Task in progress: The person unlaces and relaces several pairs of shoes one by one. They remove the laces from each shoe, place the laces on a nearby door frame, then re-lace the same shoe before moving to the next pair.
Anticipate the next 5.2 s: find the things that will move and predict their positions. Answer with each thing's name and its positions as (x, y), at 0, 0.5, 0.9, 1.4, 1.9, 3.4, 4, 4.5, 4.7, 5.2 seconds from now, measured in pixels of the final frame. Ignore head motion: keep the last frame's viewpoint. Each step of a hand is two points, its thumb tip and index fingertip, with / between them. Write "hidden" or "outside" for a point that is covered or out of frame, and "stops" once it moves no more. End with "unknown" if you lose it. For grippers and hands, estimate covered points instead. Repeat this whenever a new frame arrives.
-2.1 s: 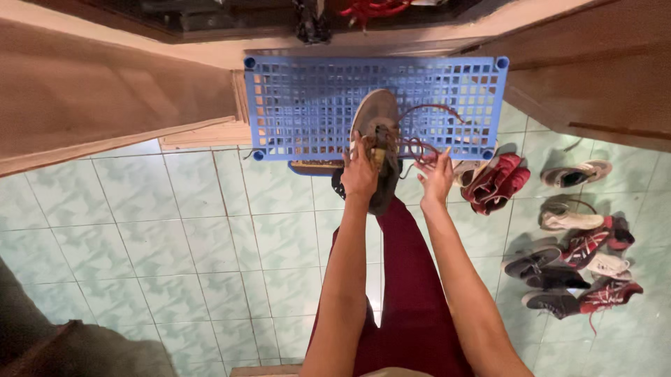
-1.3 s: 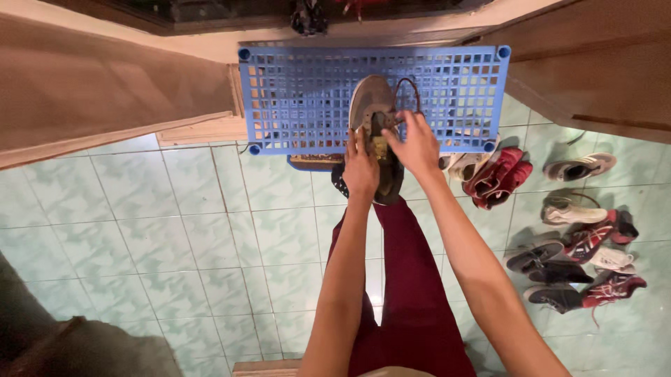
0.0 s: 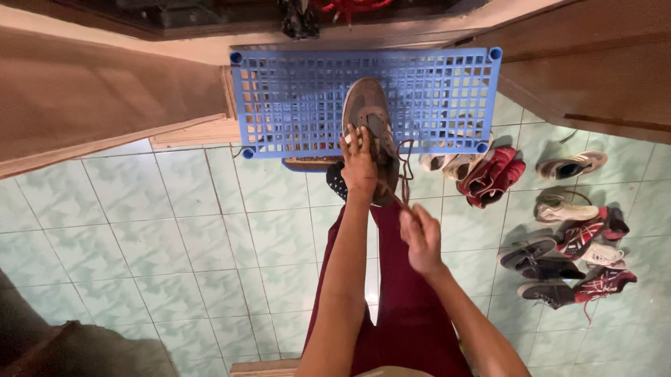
brown sneaker with white stripes: (369, 134) (367, 140) (374, 141) (374, 141) (366, 141) (365, 136) (345, 133) (400, 221) (429, 267) (471, 286)
brown shoelace: (403, 188) (383, 183) (397, 194) (419, 172) (351, 129) outside outside hidden hidden hidden
left hand: (369, 161)/(363, 125) (367, 166)/(352, 138) (413, 234)/(392, 174) (398, 215)/(397, 207) (345, 132)/(351, 124) outside (345, 171)/(328, 153) (394, 250)/(393, 224) (429, 285)/(427, 262) (491, 316)/(488, 295)
right hand: (409, 214)/(409, 228) (393, 211)/(391, 202) (401, 231)/(407, 221) (442, 171)/(449, 160) (337, 148)/(337, 105) (370, 150)/(380, 131) (367, 171)/(378, 154) (420, 260)/(430, 259) (444, 304)/(445, 305) (497, 312)/(497, 313)

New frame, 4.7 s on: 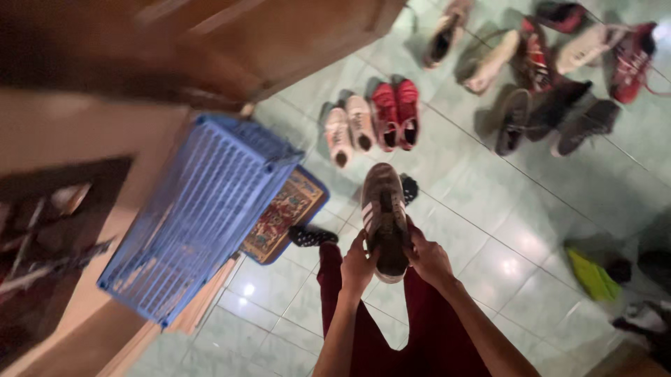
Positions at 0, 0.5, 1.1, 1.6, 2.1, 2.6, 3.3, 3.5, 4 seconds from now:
brown sneaker with white stripes: (385, 221) (441, 186) (402, 154) (384, 163) (375, 156) (345, 116) stops
brown sneaker with white stripes: (448, 31) (448, 31) (448, 31) (448, 31) (438, 115) (387, 104) stops
left hand: (377, 251)/(363, 233) (457, 207)/(443, 191) (426, 170)/(414, 164) (406, 176)/(397, 169) (401, 173)/(386, 157) (412, 165)/(404, 163) (443, 130)/(432, 120) (447, 117)/(436, 108) (421, 57)/(411, 46)
right hand: (404, 249)/(408, 246) (465, 193)/(469, 192) (436, 158)/(438, 160) (431, 116)/(432, 105) (424, 170)/(422, 168) (448, 148)/(445, 142) (543, 148)/(535, 142) (547, 143)/(536, 140) (604, 48)/(597, 15)

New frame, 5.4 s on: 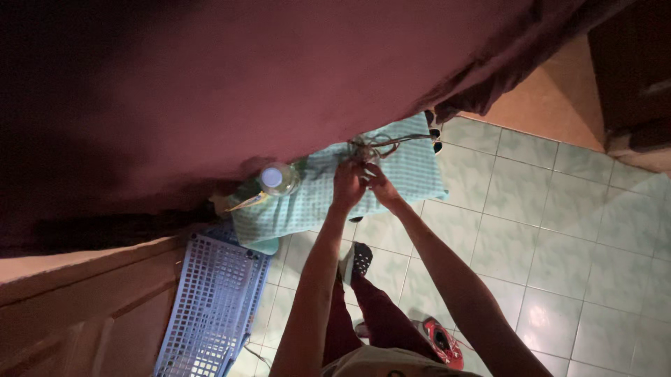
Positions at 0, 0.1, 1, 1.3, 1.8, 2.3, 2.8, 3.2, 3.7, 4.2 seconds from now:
brown shoelace: (369, 152) (364, 157) (293, 342) outside outside outside outside outside outside outside
left hand: (368, 177)/(367, 164) (362, 182)/(362, 167) (297, 362)/(289, 363) outside outside outside outside outside outside outside
right hand: (363, 180)/(360, 156) (366, 176)/(366, 155) (294, 354)/(276, 335) outside outside outside outside outside outside outside

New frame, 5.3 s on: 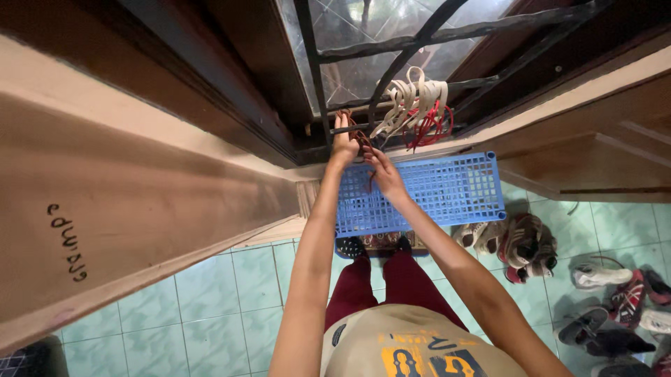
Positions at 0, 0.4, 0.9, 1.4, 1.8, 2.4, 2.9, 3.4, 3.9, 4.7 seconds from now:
brown shoelace: (362, 143) (360, 140) (356, 140) (309, 140) stops
dirty white sneaker: (602, 276) (602, 276) (602, 276) (602, 276) (602, 276) (602, 276) (602, 276) (602, 276) (602, 276) (577, 359)
left hand: (353, 132)/(343, 105) (356, 134)/(350, 111) (359, 154)/(345, 126) (351, 188)/(339, 163) (375, 267)/(379, 260) (442, 366)/(448, 357) outside outside outside (515, 362)/(521, 346)
right hand: (373, 157)/(367, 147) (365, 147)/(365, 131) (362, 170)/(370, 146) (373, 190)/(379, 171) (417, 262)/(416, 251) outside outside outside outside (528, 363)/(542, 371)

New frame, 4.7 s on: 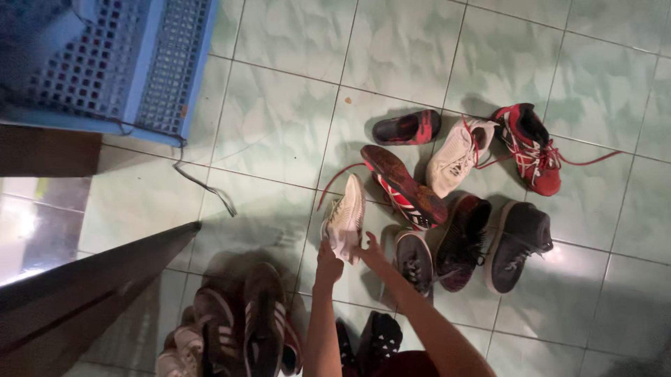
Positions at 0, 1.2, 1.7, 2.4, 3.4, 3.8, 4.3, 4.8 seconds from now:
dirty white sneaker: (345, 218) outside outside outside hidden outside outside outside
white shoelace: (335, 213) hidden outside outside hidden hidden outside outside
left hand: (340, 255)/(326, 229) (310, 353)/(293, 337) outside unknown
right hand: (346, 244)/(365, 223) (282, 362)/(267, 335) outside outside unknown

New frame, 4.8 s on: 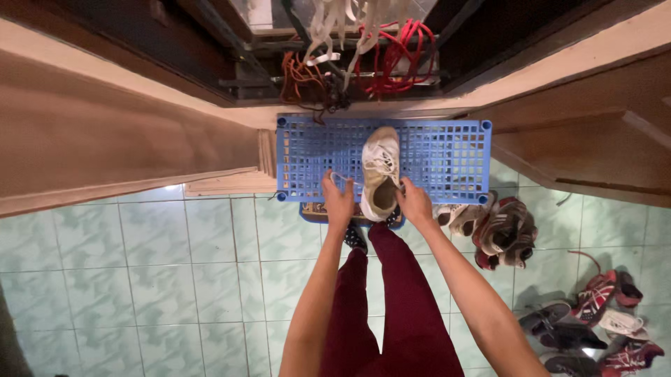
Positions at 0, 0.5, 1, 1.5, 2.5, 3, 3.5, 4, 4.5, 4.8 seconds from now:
white shoelace: (367, 173) (387, 166) (412, 173) (440, 174) (400, 169) (387, 168) (378, 177) (374, 172) (374, 173) (357, 186)
left hand: (349, 179)/(330, 170) (382, 187)/(380, 173) (381, 185)/(383, 176) (381, 185)/(391, 174) (386, 177)/(387, 171) (367, 165)/(363, 163) (372, 189)/(369, 188) (371, 189)/(367, 181) (353, 186)/(350, 184) (291, 206)/(289, 204)
right hand: (396, 190)/(401, 181) (391, 179)/(392, 170) (444, 176)/(441, 179) (569, 196)/(565, 184) (396, 183)/(401, 168) (398, 181)/(402, 168) (390, 181)/(394, 168) (388, 184)/(394, 174) (389, 182)/(396, 173) (395, 180)/(398, 170)

